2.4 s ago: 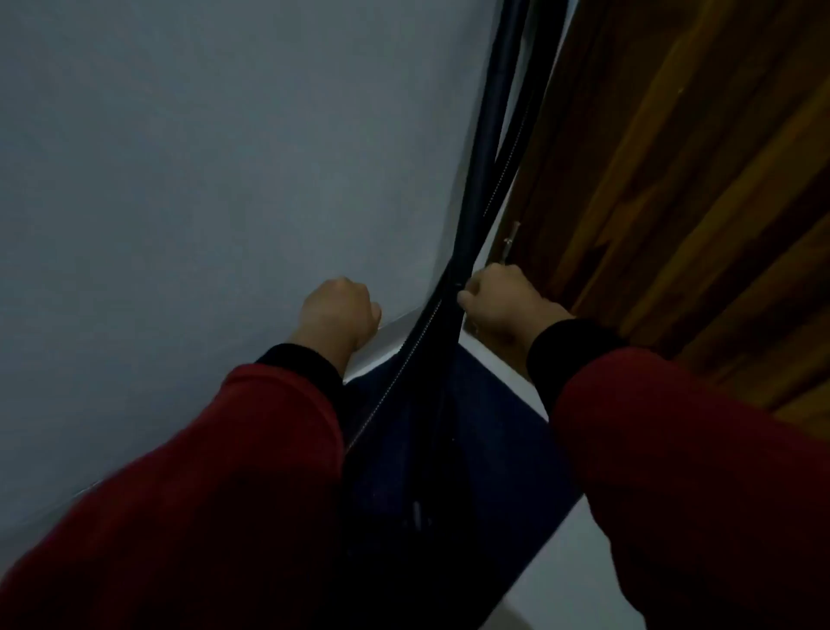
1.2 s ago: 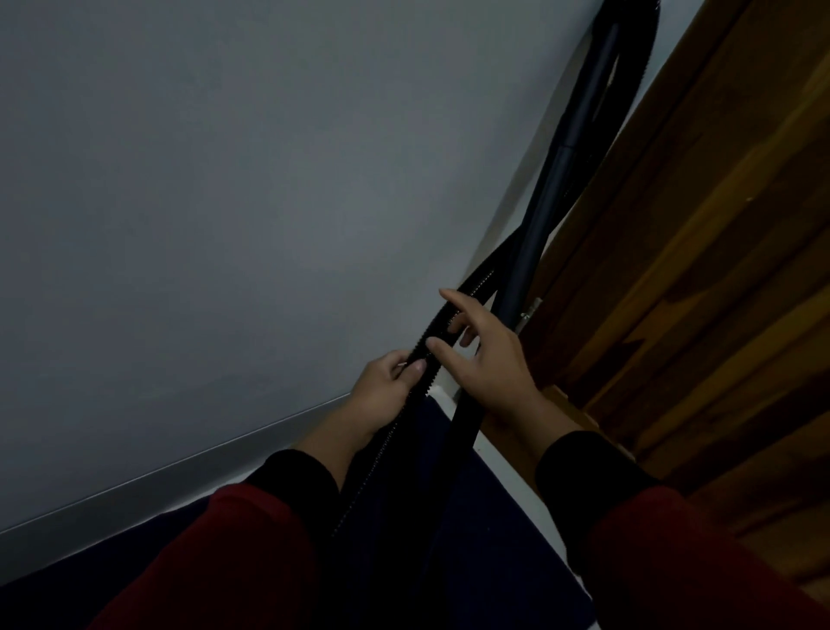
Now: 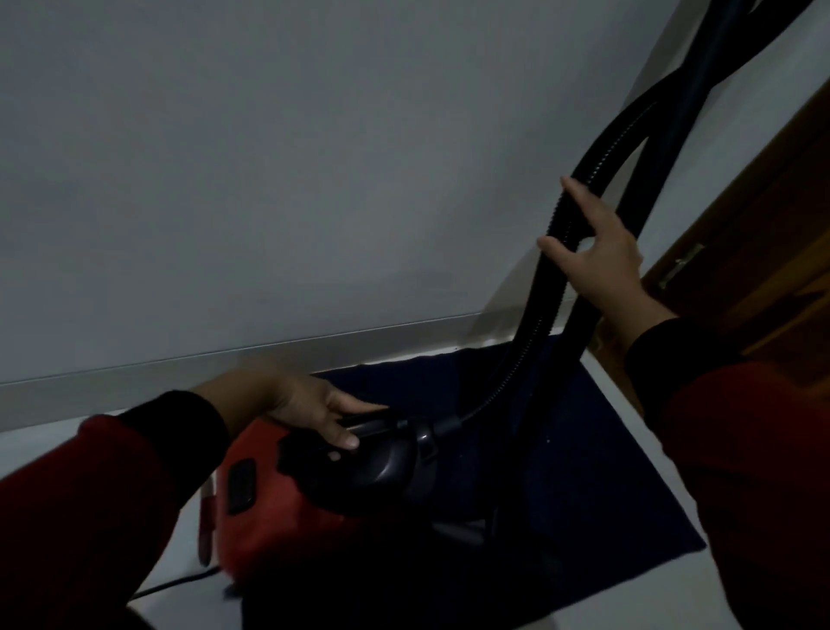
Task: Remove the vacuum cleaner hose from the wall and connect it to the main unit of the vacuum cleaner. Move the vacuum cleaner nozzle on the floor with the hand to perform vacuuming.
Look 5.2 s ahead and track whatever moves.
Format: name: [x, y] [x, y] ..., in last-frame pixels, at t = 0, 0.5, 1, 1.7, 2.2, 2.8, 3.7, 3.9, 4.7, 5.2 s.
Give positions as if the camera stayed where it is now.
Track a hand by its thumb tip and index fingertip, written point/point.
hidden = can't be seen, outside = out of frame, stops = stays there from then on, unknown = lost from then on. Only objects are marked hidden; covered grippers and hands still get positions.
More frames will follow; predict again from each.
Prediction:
red vacuum cleaner canister: [318, 494] [327, 498] outside hidden hidden hidden hidden hidden hidden hidden
black vacuum hose and wand with floor nozzle: [622, 234] [651, 198] outside hidden hidden hidden hidden hidden hidden hidden
left hand: [357, 443]/[390, 408] [381, 425]/[418, 383] unknown
right hand: [543, 238]/[567, 174] [554, 241]/[560, 174] outside unknown

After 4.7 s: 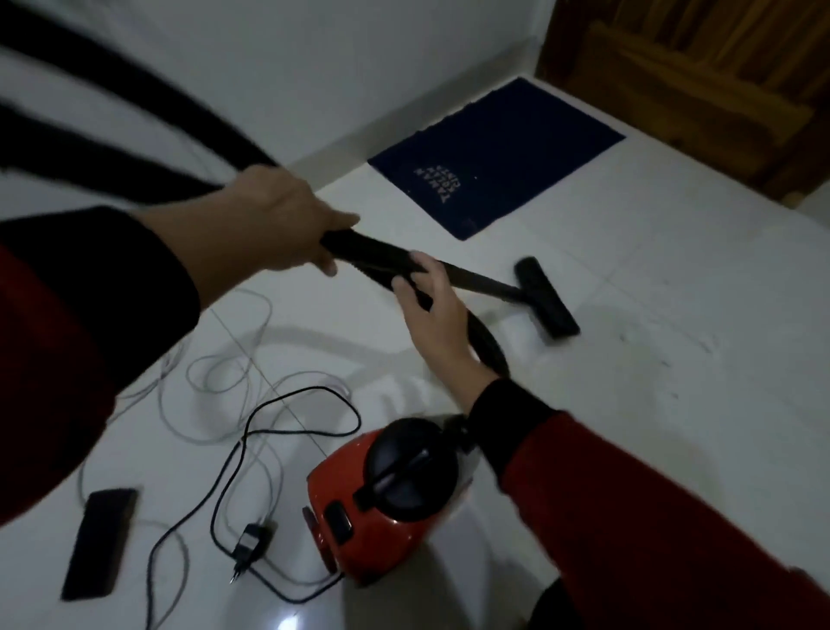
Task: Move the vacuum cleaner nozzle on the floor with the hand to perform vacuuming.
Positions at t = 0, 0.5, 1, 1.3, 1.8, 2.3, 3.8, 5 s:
black vacuum hose and wand with floor nozzle: [363, 251] [310, 459] outside outside hidden outside outside [712, 262]
left hand: [344, 267]/[361, 209] [270, 515]/[305, 396] unknown
right hand: [396, 280]/[412, 252] [386, 368]/[452, 403] outside outside outside outside [486, 583]/[543, 561] [698, 243]/[722, 251]

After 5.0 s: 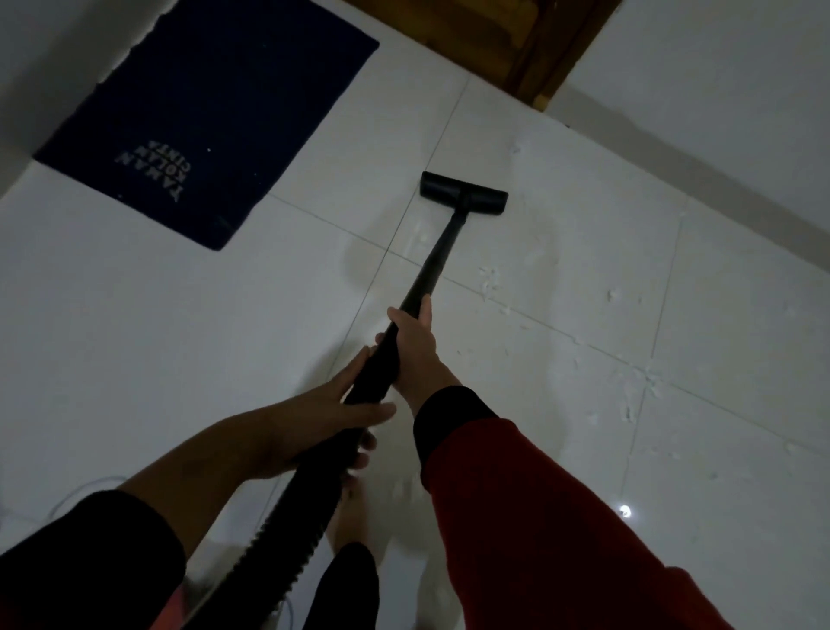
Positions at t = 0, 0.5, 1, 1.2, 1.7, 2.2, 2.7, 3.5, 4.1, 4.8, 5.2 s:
black vacuum hose and wand with floor nozzle: [376, 374] [429, 262] [502, 193] [509, 191] [487, 283] [453, 379] [448, 493] [462, 608] outside outside outside
left hand: [399, 405]/[384, 336] [448, 265]/[441, 222] [526, 189]/[516, 158] [535, 185]/[523, 156] [505, 284]/[492, 260] [469, 404]/[470, 367] [470, 559]/[449, 483] outside outside outside outside
right hand: [385, 315]/[420, 296] [437, 217]/[465, 211] [502, 160]/[523, 154] [507, 160]/[529, 153] [490, 243]/[519, 231] [461, 327]/[496, 308] [456, 423]/[490, 393] [465, 515]/[500, 470] outside/[453, 572] outside outside

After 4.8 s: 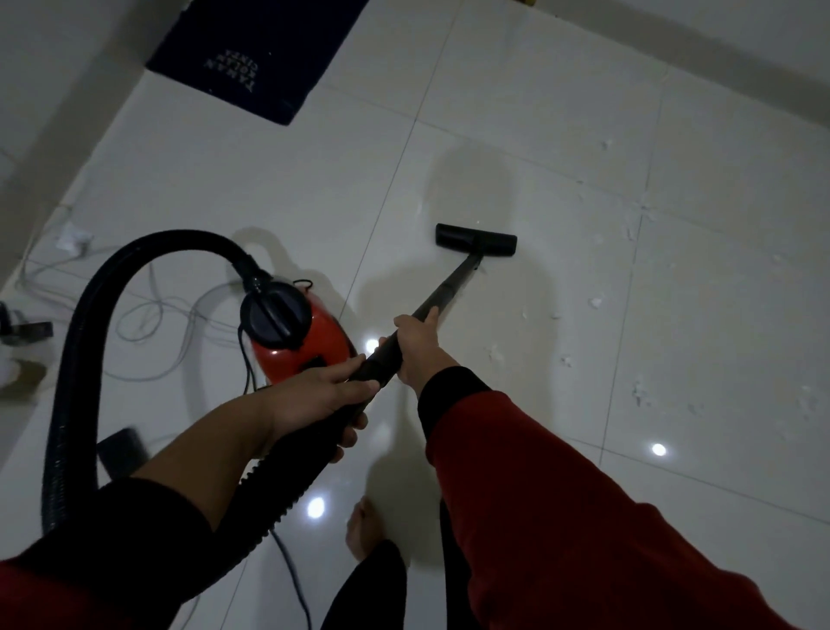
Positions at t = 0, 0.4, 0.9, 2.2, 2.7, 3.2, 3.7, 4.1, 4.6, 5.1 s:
black vacuum hose and wand with floor nozzle: [380, 364] [376, 433] [318, 503] [278, 601] [385, 534] [477, 435] [532, 350] [543, 265] [555, 154] [583, 75]
left hand: [381, 383]/[390, 355] [375, 476]/[385, 430] [298, 575]/[310, 502] outside/[268, 601] [387, 598]/[397, 531] [494, 474]/[500, 429] [561, 364]/[560, 328] [567, 266]/[571, 237] [574, 140]/[574, 123] [601, 54]/[598, 42]
right hand: [394, 325]/[433, 309] [390, 380]/[434, 355] [344, 430]/[393, 414] [336, 529]/[378, 518] [412, 466]/[441, 450] [490, 378]/[509, 367] [538, 308]/[549, 300] [548, 235]/[560, 234] [554, 134]/[566, 133] [569, 66]/[585, 67]

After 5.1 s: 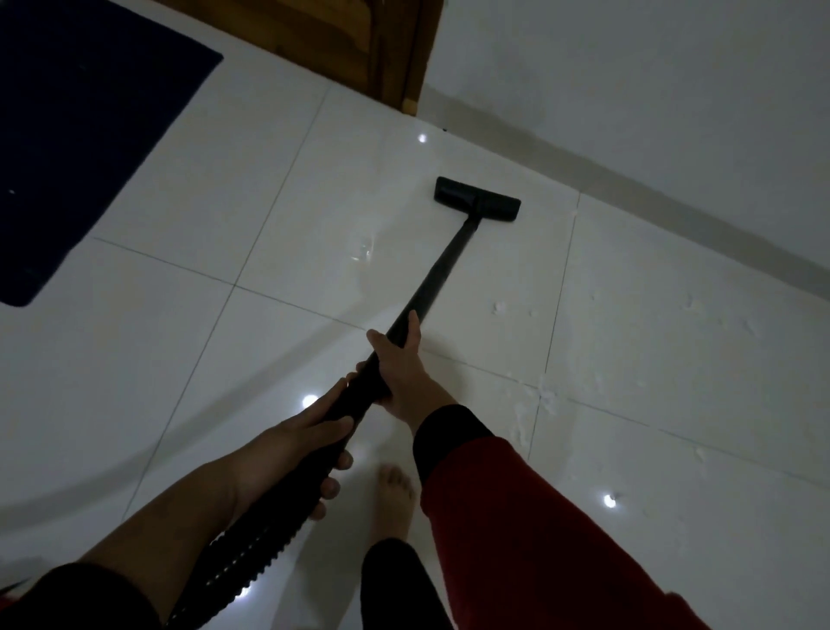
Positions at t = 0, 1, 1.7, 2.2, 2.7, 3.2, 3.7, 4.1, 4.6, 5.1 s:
black vacuum hose and wand with floor nozzle: [363, 387] [467, 300] [473, 324] [415, 430] [353, 602] outside outside outside outside outside
left hand: [353, 417]/[361, 373] [478, 299]/[485, 274] [488, 326]/[495, 301] [417, 465]/[436, 428] outside outside outside outside outside outside
right hand: [363, 335]/[404, 313] [471, 266]/[503, 250] [478, 289]/[511, 272] [428, 377]/[471, 350] [375, 514]/[427, 470] outside/[463, 588] outside outside outside outside

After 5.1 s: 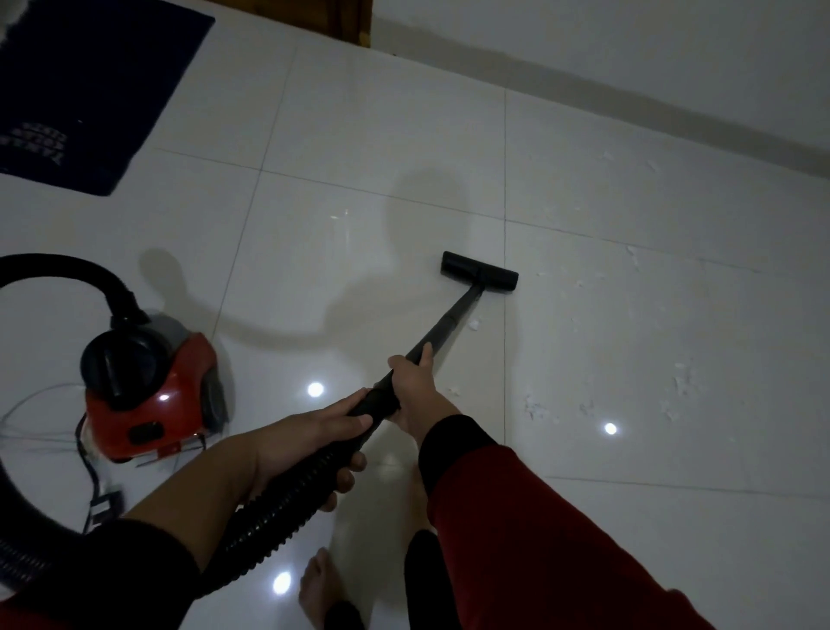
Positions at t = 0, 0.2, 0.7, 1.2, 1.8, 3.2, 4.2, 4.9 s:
black vacuum hose and wand with floor nozzle: [379, 401] [378, 420] [369, 473] [282, 558] [212, 612] outside [488, 399] [498, 241]
left hand: [374, 418]/[386, 385] [377, 445]/[387, 404] [366, 516]/[378, 465] outside/[282, 551] outside/[201, 619] outside [505, 414]/[502, 385] [510, 230]/[509, 218]
right hand: [386, 364]/[424, 342] [387, 380]/[424, 356] [377, 423]/[416, 394] [314, 489]/[367, 456] [259, 534]/[324, 500] [386, 575]/[444, 559] [488, 366]/[519, 351] [500, 223]/[524, 219]

